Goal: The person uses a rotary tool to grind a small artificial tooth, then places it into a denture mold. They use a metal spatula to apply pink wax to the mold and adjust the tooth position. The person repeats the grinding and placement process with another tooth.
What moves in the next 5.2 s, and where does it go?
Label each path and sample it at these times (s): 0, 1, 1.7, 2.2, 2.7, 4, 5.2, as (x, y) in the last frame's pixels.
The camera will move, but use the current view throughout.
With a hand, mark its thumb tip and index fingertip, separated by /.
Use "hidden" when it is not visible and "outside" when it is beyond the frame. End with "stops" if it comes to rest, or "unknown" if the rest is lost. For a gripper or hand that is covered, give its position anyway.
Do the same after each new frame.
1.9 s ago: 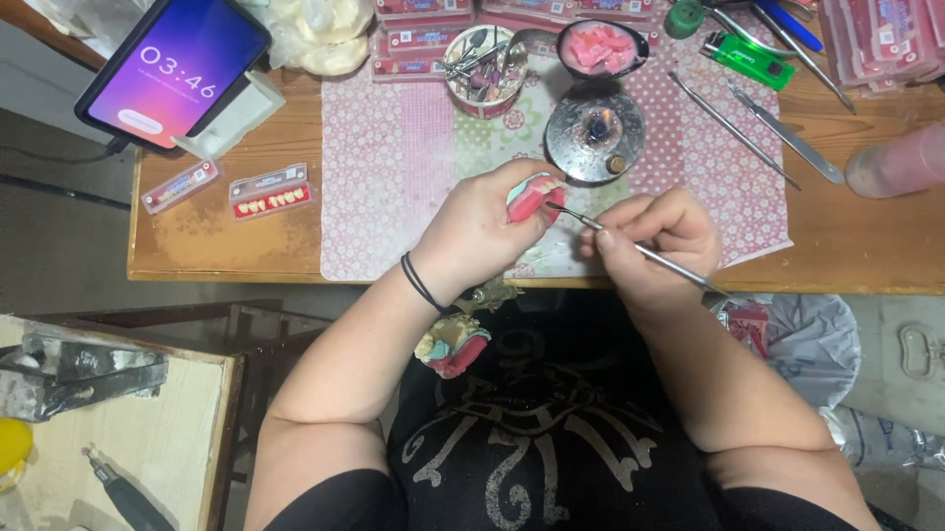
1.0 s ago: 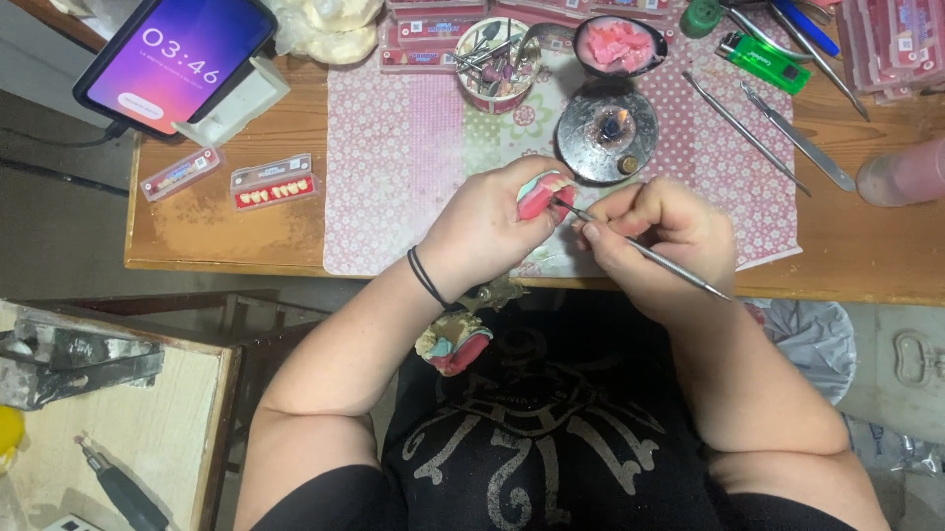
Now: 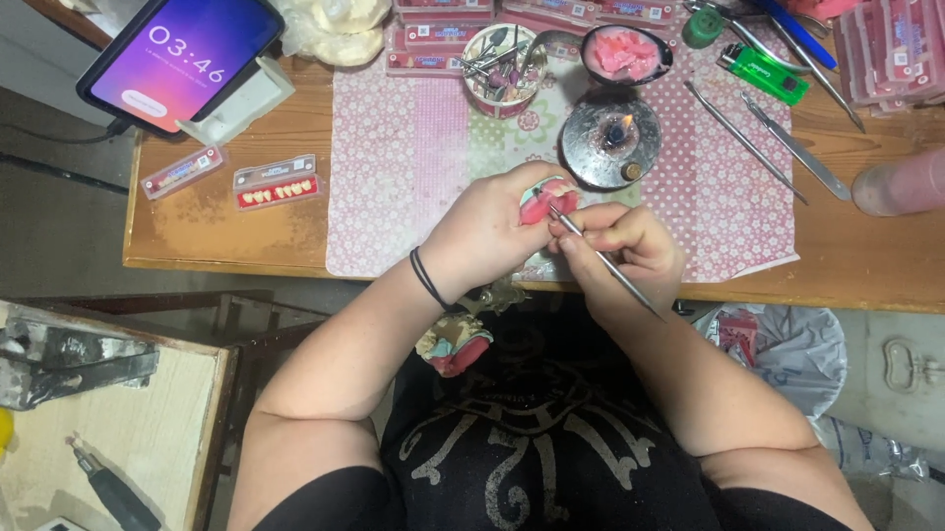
metal wax spatula: (605, 261) (581, 253) (718, 94) (776, 148) (679, 163) (713, 182) (713, 182)
pink plastic torch bottle: (904, 184) (904, 184) (904, 184) (904, 184) (904, 184) (604, 236) (625, 220)
left hand: (555, 223)/(571, 181) (558, 227)/(558, 190) (555, 218)/(559, 182) (558, 215)/(560, 181) (537, 237)/(562, 169) (542, 229)/(544, 167) (545, 228)/(544, 167)
right hand: (557, 238)/(591, 249) (547, 225)/(558, 235) (669, 48)/(724, 41) (783, 108)/(773, 68) (707, 182)/(688, 170) (555, 272)/(621, 207) (583, 258)/(652, 205)

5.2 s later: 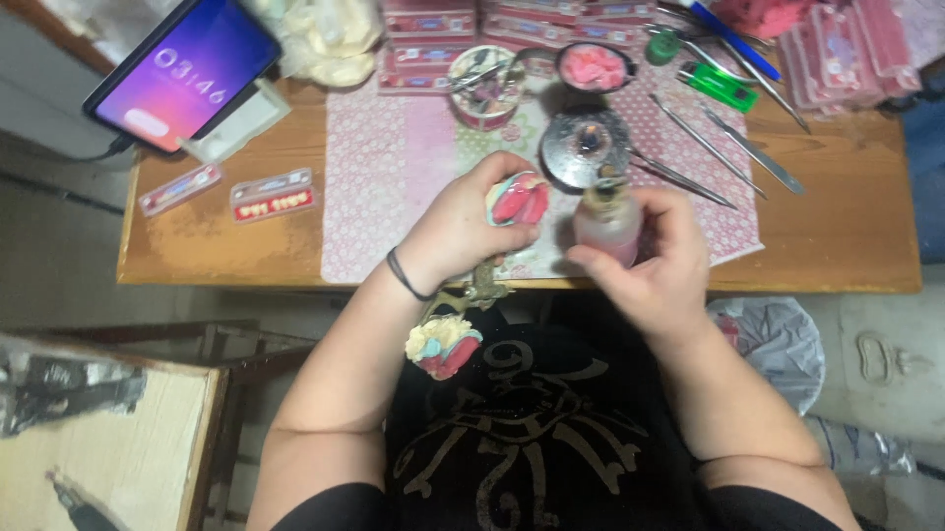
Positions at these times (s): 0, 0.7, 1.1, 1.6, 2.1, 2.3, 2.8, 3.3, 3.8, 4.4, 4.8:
pink plastic torch bottle: (607, 221) (883, 187) stops
flat steel scalpel: (756, 153) (756, 153) (732, 134) (651, 166) (545, 208) (541, 206) (538, 206) (537, 209) (540, 213) (536, 203) (536, 200)
left hand: (534, 228)/(530, 173) (548, 222)/(540, 193) (546, 221)/(538, 183) (539, 216)/(532, 179) (535, 216)/(533, 184) (533, 213)/(531, 182) (533, 214)/(531, 179) (537, 218)/(533, 177) (535, 218)/(533, 178) (533, 225)/(535, 181) (533, 227)/(535, 187)
right hand: (571, 251)/(630, 200) (938, 210)/outside (760, 152)/(754, 131) (637, 217)/(631, 187) (564, 225)/(552, 214) (561, 224)/(552, 218) (556, 217)/(551, 221) (549, 219)/(547, 218) (549, 220)/(544, 214) (529, 216)/(544, 215) (528, 212)/(551, 221)

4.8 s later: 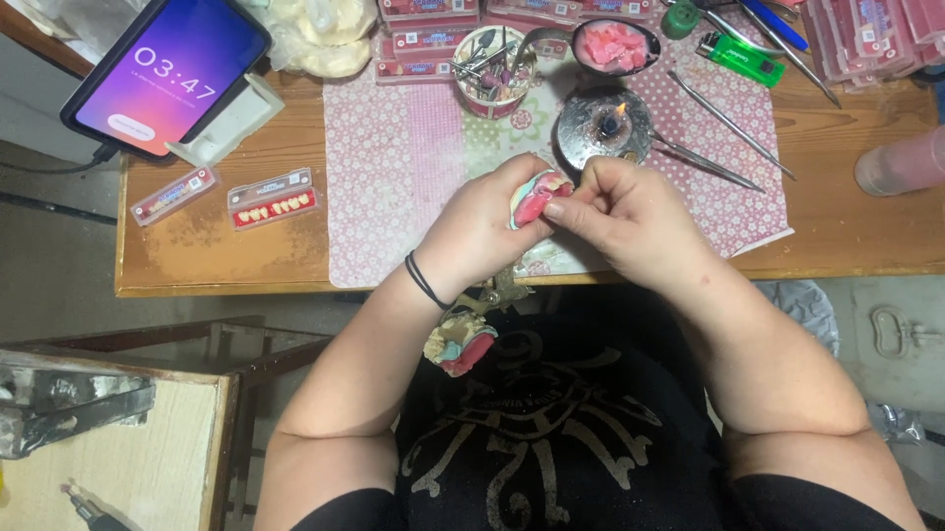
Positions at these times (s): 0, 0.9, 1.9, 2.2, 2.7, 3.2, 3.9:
flat steel scalpel: (560, 195) hidden hidden hidden (807, 151) stops
small pink wax scrap: hidden (627, 185) (680, 201) (680, 201) (682, 201) (709, 187) hidden
right hand: (547, 206)/(572, 214) (629, 197)/(639, 206) (694, 196)/(761, 225) (763, 166)/(786, 153) (684, 214)/(700, 193) (720, 181)/(717, 185) outside

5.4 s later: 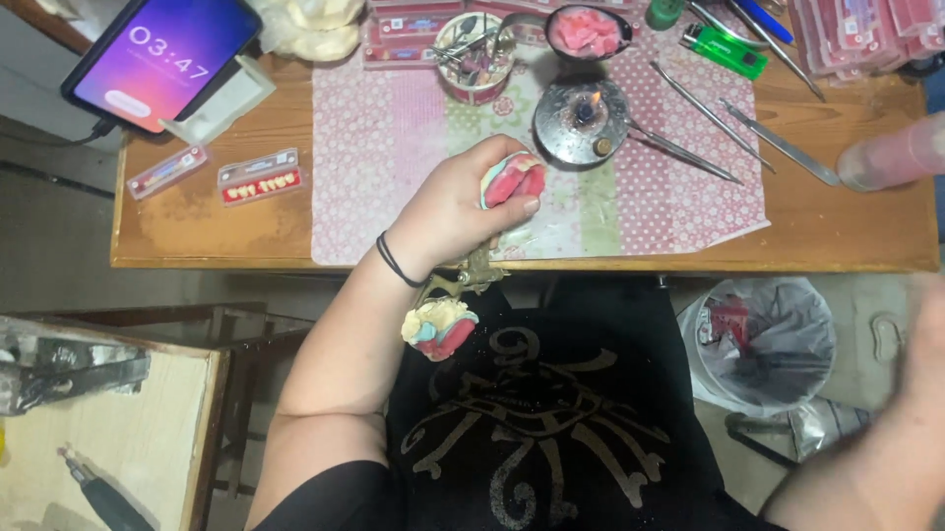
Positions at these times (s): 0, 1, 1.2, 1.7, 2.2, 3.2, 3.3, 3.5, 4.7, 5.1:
denture molds on brass articulator: (471, 271) (538, 219) (536, 233) (541, 235) (542, 216) (504, 170) (504, 165) (497, 156) stops
clear case of artificial teeth: (167, 171) (167, 171) (167, 171) (167, 171) (167, 171) (167, 171) (167, 171) (167, 171) (268, 230) (261, 226)
left hand: (537, 201)/(530, 164) (509, 184)/(545, 139) (517, 199)/(559, 170) (527, 186)/(562, 177) (440, 218)/(517, 166) (456, 236)/(473, 165) (460, 243)/(469, 162) (329, 205)/(312, 148) (259, 251)/(238, 233) (250, 250)/(227, 217)
right hand: (934, 275)/(911, 295) (524, 310)/(569, 126) (518, 320)/(507, 153) (530, 314)/(541, 159) (539, 299)/(537, 149) (486, 225)/(467, 132) (492, 228)/(470, 130) (508, 230)/(492, 177) (265, 222)/(278, 217) (258, 201)/(274, 201)

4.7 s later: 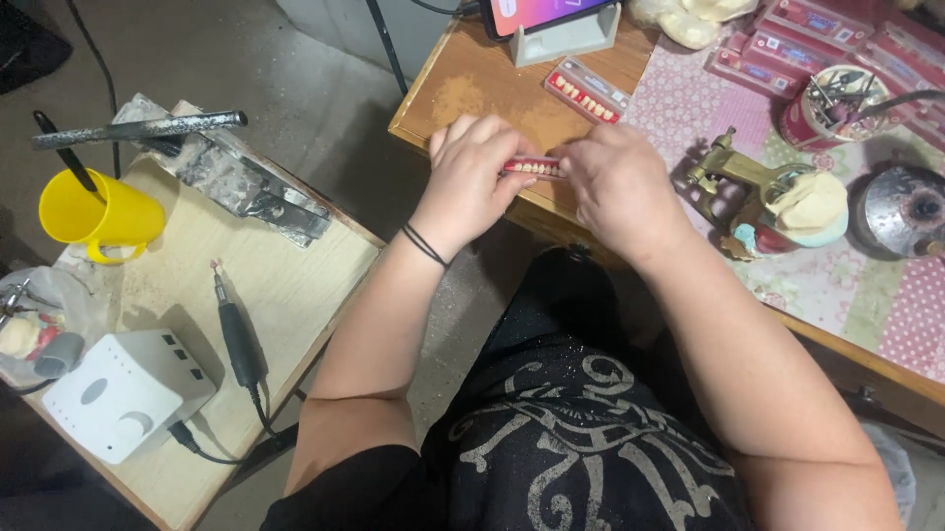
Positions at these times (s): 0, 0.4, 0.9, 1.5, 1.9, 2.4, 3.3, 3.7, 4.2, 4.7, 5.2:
clear case of artificial teeth: (533, 167) (538, 161) (526, 127) (540, 127) (538, 129) (543, 129) (520, 116) stops
small artificial tooth: hidden hidden hidden hidden hidden (540, 137) (413, 316) hidden hidden hidden hidden
rotary tool handpiece: (238, 333) (238, 333) (238, 333) (238, 333) (238, 333) (238, 333) (238, 333) (217, 327) (322, 338) (370, 280) (388, 311)
left hand: (534, 183)/(530, 158) (535, 179)/(536, 140) (522, 139)/(523, 107) (525, 118)/(516, 126) (519, 128)/(549, 122) (537, 151)/(534, 137) (413, 320)/(403, 317) (261, 364)/(254, 365) (326, 389)/(319, 384) (196, 409)/(199, 403) (288, 363)/(272, 363)
right hand: (554, 160)/(560, 161) (571, 139)/(587, 146) (547, 192)/(556, 128) (547, 193)/(560, 128) (546, 192)/(559, 128) (547, 192)/(559, 128) (421, 304)/(427, 312) (364, 354)/(367, 342) (273, 360)/(279, 347) (323, 308)/(321, 281) (330, 344)/(347, 353)

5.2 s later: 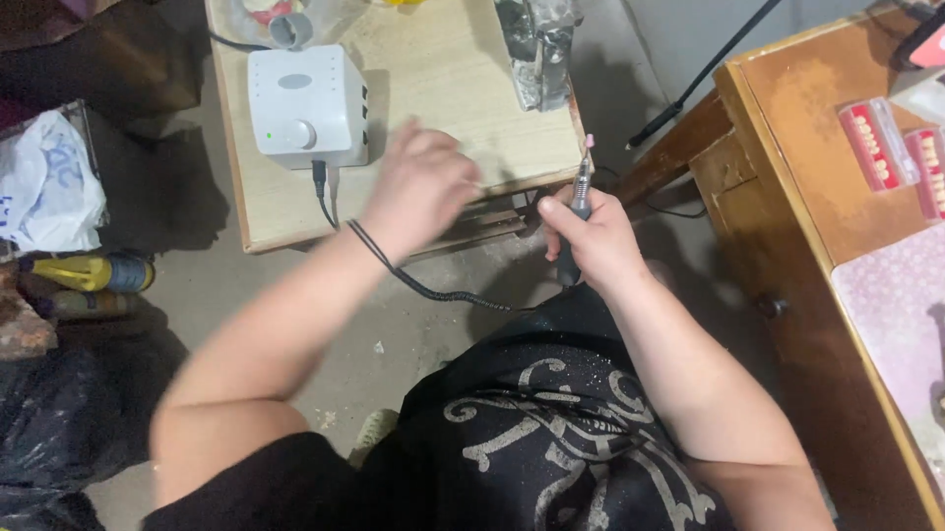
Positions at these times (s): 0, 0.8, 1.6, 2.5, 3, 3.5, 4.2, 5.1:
small artificial tooth: hidden (573, 223) (586, 240) stops
rotary tool handpiece: (576, 218) (606, 212) (593, 248) stops
left hand: (483, 190)/(475, 178) (574, 224)/(571, 216) (587, 240)/(587, 232) stops
right hand: (543, 202)/(548, 220) (578, 214)/(570, 236) (573, 245)/(592, 259) (577, 245)/(603, 258) (579, 245)/(601, 257) (582, 240)/(594, 263) (579, 248)/(603, 261) (582, 242)/(606, 261)

